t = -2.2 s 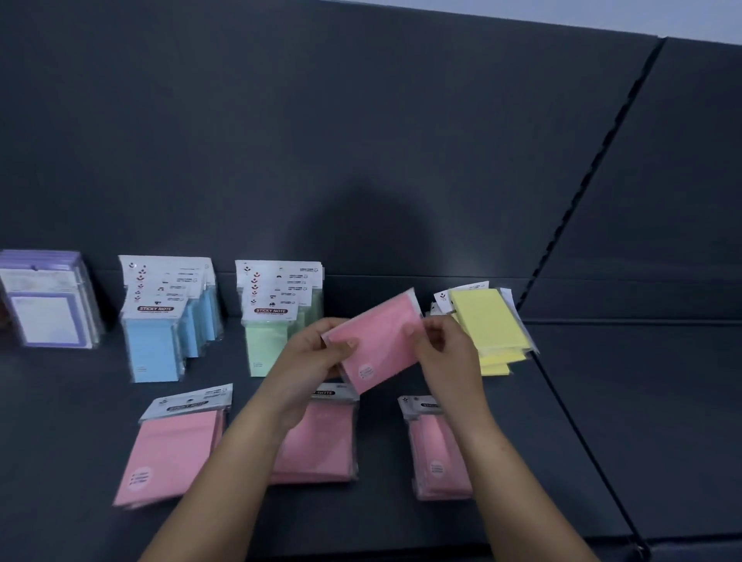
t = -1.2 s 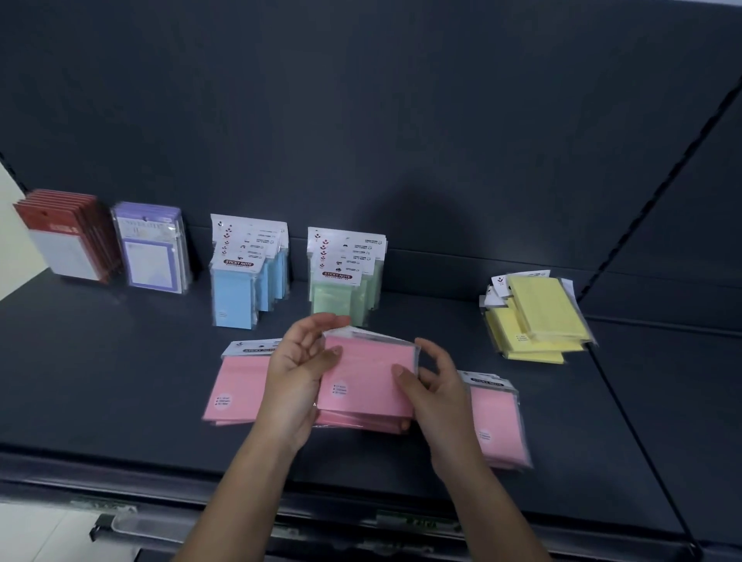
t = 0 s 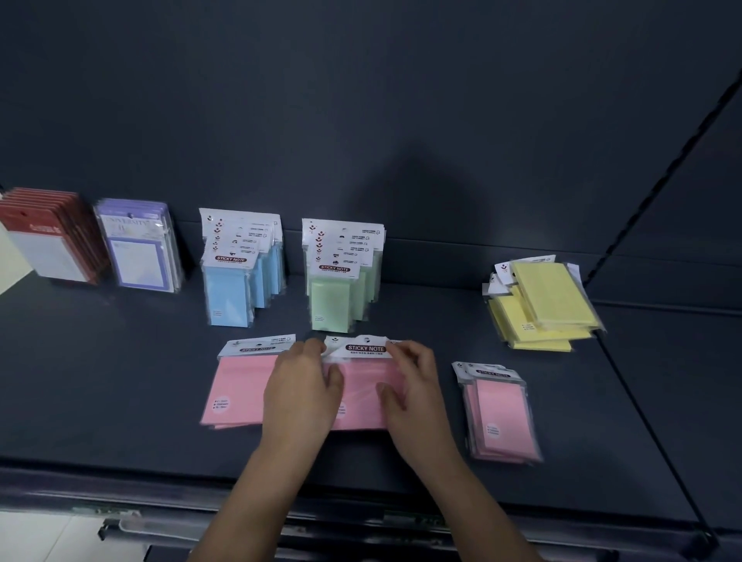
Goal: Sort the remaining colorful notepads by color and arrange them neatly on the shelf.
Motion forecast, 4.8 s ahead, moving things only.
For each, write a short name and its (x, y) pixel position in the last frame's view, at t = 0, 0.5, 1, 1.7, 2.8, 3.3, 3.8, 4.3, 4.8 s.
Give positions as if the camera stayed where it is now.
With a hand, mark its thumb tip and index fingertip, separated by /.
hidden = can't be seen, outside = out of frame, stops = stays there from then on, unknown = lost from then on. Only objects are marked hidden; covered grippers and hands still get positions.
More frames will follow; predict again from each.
wide pink sticky note pack: (362, 386) (360, 380) (364, 384) (389, 358) (443, 249) (439, 247) (442, 260) (444, 265) (440, 257)
stack of wide pink sticky note packs: hidden hidden (365, 391) (387, 362) (435, 259) (435, 260) (438, 253) (439, 239) hidden
left hand: (331, 359)/(324, 349) (339, 372)/(347, 338) (346, 369)/(327, 341) (360, 361)/(364, 320) (420, 292)/(395, 257) (423, 283)/(393, 254) (424, 282)/(393, 245) (416, 296)/(383, 275) (415, 296)/(389, 274)
right hand: (383, 384)/(380, 338) (384, 383)/(377, 338) (386, 379)/(406, 339) (405, 370)/(408, 341) (444, 290)/(473, 254) (436, 287)/(474, 259) (444, 279)/(471, 256) (434, 307)/(454, 274) (439, 287)/(444, 253)

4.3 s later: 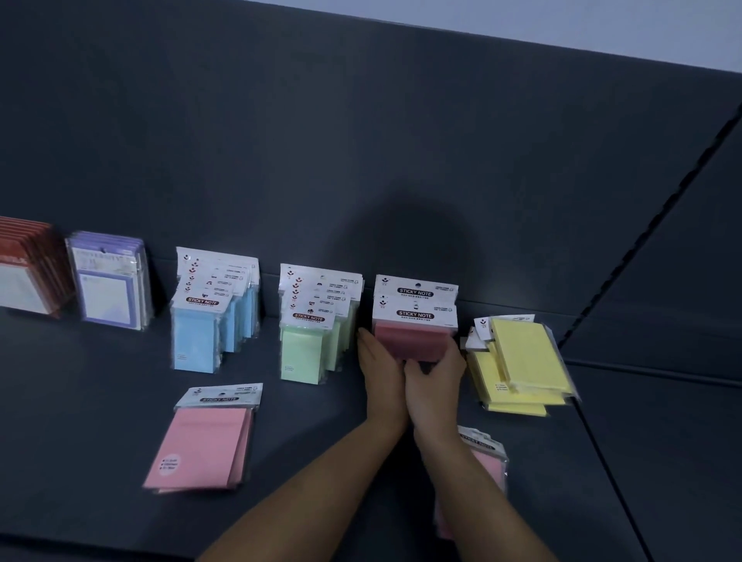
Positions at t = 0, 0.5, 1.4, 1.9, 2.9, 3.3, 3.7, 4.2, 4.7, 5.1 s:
wide pink sticky note pack: (415, 328) (412, 318) (408, 330) (388, 313) stops
stack of square pink sticky note packs: (205, 440) (205, 440) (205, 440) (221, 435) (410, 359) (414, 335) (405, 333) (407, 332) (413, 303) (413, 303)
stack of narrow pink sticky note packs: (487, 466) (487, 466) (487, 466) (487, 466) (487, 466) (487, 466) (487, 466) (487, 466) (478, 493) (456, 452)
left hand: (391, 349)/(360, 325) (391, 349)/(366, 323) (387, 383)/(378, 342) (197, 416)/(168, 390) (385, 364)/(384, 315) (392, 361)/(386, 334) (385, 355)/(380, 329) (384, 355)/(374, 331) (449, 437)/(428, 454) (445, 443)/(440, 429)
right hand: (409, 363)/(431, 329) (414, 343)/(421, 307) (409, 366)/(414, 331) (256, 426)/(259, 406) (430, 363)/(435, 328) (428, 356)/(438, 339) (422, 354)/(428, 332) (441, 359)/(439, 343) (497, 457)/(520, 483) (459, 440)/(459, 425)

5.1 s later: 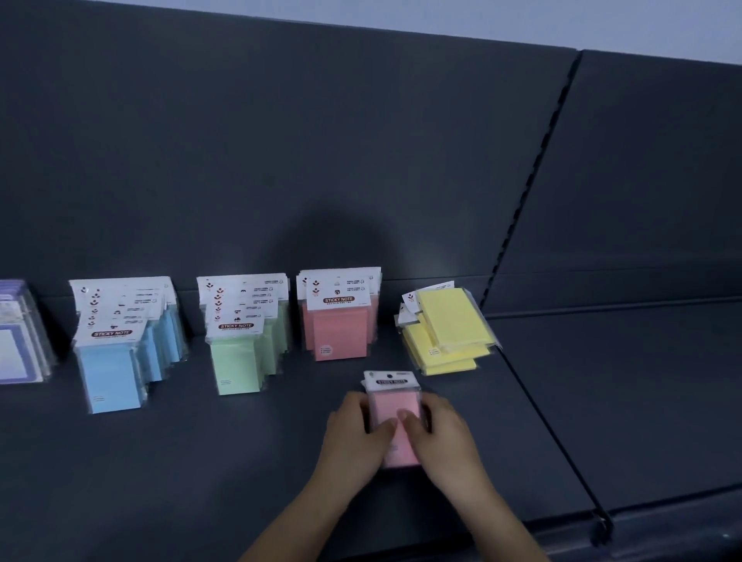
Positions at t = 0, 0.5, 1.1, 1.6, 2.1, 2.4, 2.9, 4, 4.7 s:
stack of narrow pink sticky note packs: (394, 417) (343, 335) (339, 334) (341, 335) stops
wide yellow sticky note pack: (456, 319) (456, 319) (456, 319) (456, 319) (456, 319) (456, 319) (462, 316) (470, 304) (342, 406)
left hand: (390, 414)/(383, 402) (337, 355)/(314, 314) (340, 352)/(297, 317) (344, 354)/(313, 307) (331, 359)/(311, 321) (333, 354)/(307, 311) (398, 351)/(402, 331) (451, 323)/(466, 304) (318, 380)/(307, 371)
right hand: (402, 408)/(402, 394) (353, 348)/(354, 327) (354, 347)/(376, 312) (352, 357)/(376, 311) (354, 356)/(380, 317) (345, 361)/(369, 315) (436, 328)/(430, 302) (496, 308)/(486, 310) (359, 380)/(359, 370)

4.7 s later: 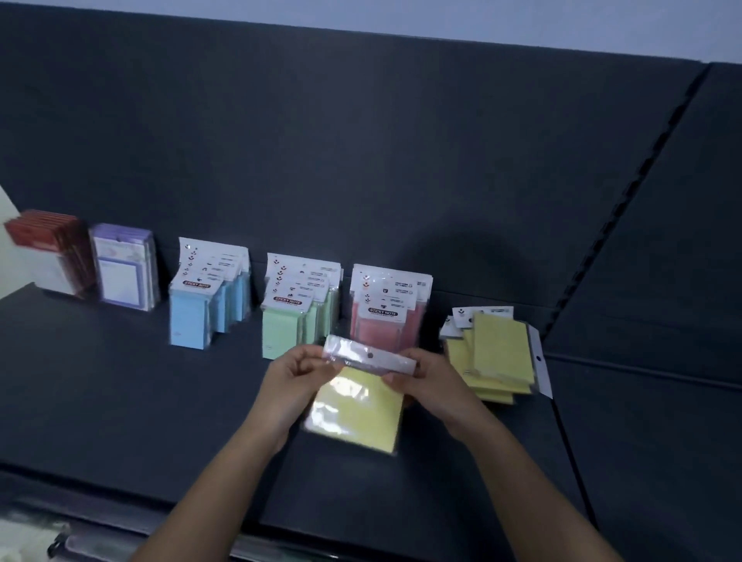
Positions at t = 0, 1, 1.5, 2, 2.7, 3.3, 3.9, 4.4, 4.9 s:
wide yellow sticky note pack: (359, 397) (386, 451) (386, 451) (386, 451) hidden hidden hidden hidden hidden
wide yellow sticky note pack: (508, 351) (516, 350) (514, 376) (381, 423) stops
square yellow sticky note pack: hidden (519, 323) (519, 323) (519, 323) (511, 342) (522, 370) (546, 479) (537, 489) (537, 489)
wide yellow sticky note pack: hidden hidden hidden (485, 376) (485, 376) (467, 334) (459, 379) (466, 376) (479, 373)
left hand: (342, 366)/(334, 356) (496, 385)/(501, 345) (484, 338)/(481, 320) (350, 386)/(334, 374) (473, 360)/(469, 340) (484, 374)/(477, 348) (501, 466)/(496, 445) (448, 413)/(445, 383) (440, 365)/(429, 355)
right hand: (380, 378)/(382, 368) (533, 373)/(532, 381) (544, 347)/(543, 345) (409, 398)/(407, 379) (529, 365)/(535, 351) (531, 396)/(542, 371) (517, 465)/(524, 443) (495, 375)/(506, 369) (494, 391)/(499, 372)

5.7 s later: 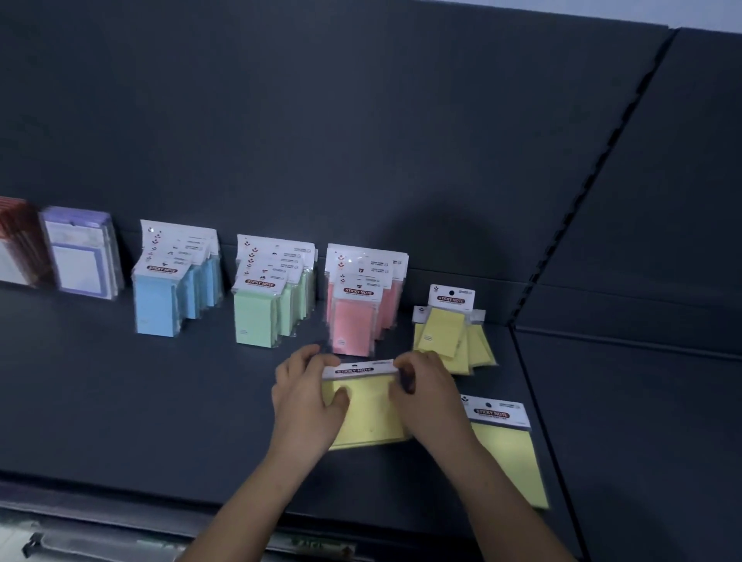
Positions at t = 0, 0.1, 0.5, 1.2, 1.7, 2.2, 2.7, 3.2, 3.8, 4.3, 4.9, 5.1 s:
narrow yellow sticky note pack: (444, 322) (444, 322) (451, 325) (355, 373) (255, 415) (258, 424) stops
square yellow sticky note pack: (457, 358) (457, 358) (457, 358) (457, 358) (457, 358) (448, 342) (516, 403) (518, 459) (512, 454) stops
narrow yellow sticky note pack: (478, 345) (478, 345) (478, 345) (478, 345) (478, 345) (478, 345) (478, 345) (478, 345) (473, 332) (453, 351) (256, 398) (252, 404)
left hand: (342, 384)/(341, 358) (370, 372)/(374, 349) (445, 346)/(435, 329) (340, 339)/(348, 329) (245, 395)/(248, 372) (441, 356)/(424, 333) (498, 395)/(501, 376) (500, 447)/(485, 412) (473, 352)/(450, 330) (443, 338)/(433, 321) (235, 370)/(233, 381) (230, 374)/(226, 381)
right hand: (393, 375)/(390, 360) (424, 357)/(423, 335) (463, 356)/(468, 334) (369, 356)/(376, 347) (285, 380)/(273, 370) (462, 368)/(465, 350) (527, 394)/(533, 380) (539, 432)/(532, 418) (480, 360)/(483, 336) (460, 340)/(473, 330) (264, 378)/(266, 353) (257, 386)/(262, 367)

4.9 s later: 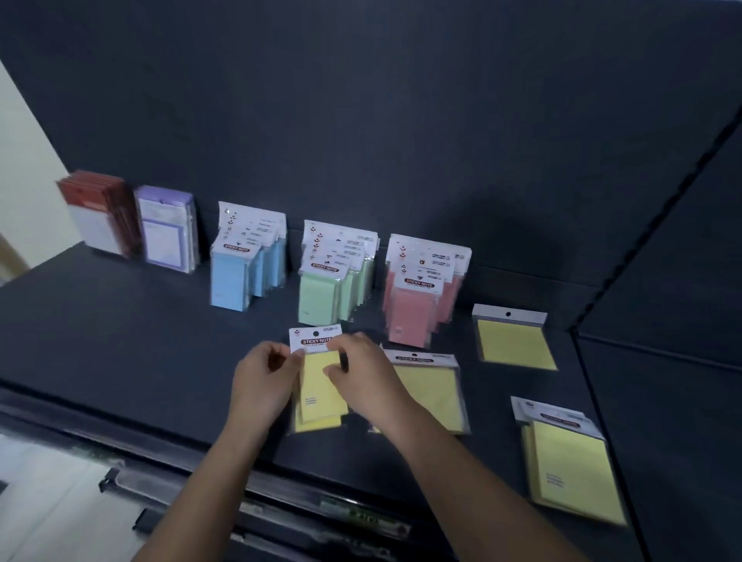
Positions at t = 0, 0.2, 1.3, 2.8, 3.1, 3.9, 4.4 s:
wide yellow sticky note pack: hidden hidden hidden (434, 379) (445, 364) (522, 303) (519, 302)
wide yellow sticky note pack: hidden hidden hidden (435, 376) (445, 363) (521, 305) (519, 303)
wide yellow sticky note pack: (428, 392) (428, 392) (428, 392) (446, 372) (458, 361) (537, 301) (534, 298)
narrow yellow sticky note pack: (319, 375) (313, 381) (306, 385) stops
wide yellow sticky note pack: (514, 338) (514, 338) (545, 324) (436, 371) (447, 366) (523, 310) (520, 308)
left hand: (299, 348)/(297, 358) (293, 351)/(289, 357) (538, 354)/(547, 334) (409, 369)/(406, 326) (433, 375)/(429, 327) (506, 313)/(488, 285) (498, 314)/(477, 285)
right hand: (326, 358)/(327, 334) (318, 365)/(322, 348) (549, 332)/(533, 331) (453, 381)/(458, 356) (461, 377)/(480, 330) (534, 321)/(555, 292) (531, 325)/(546, 303)

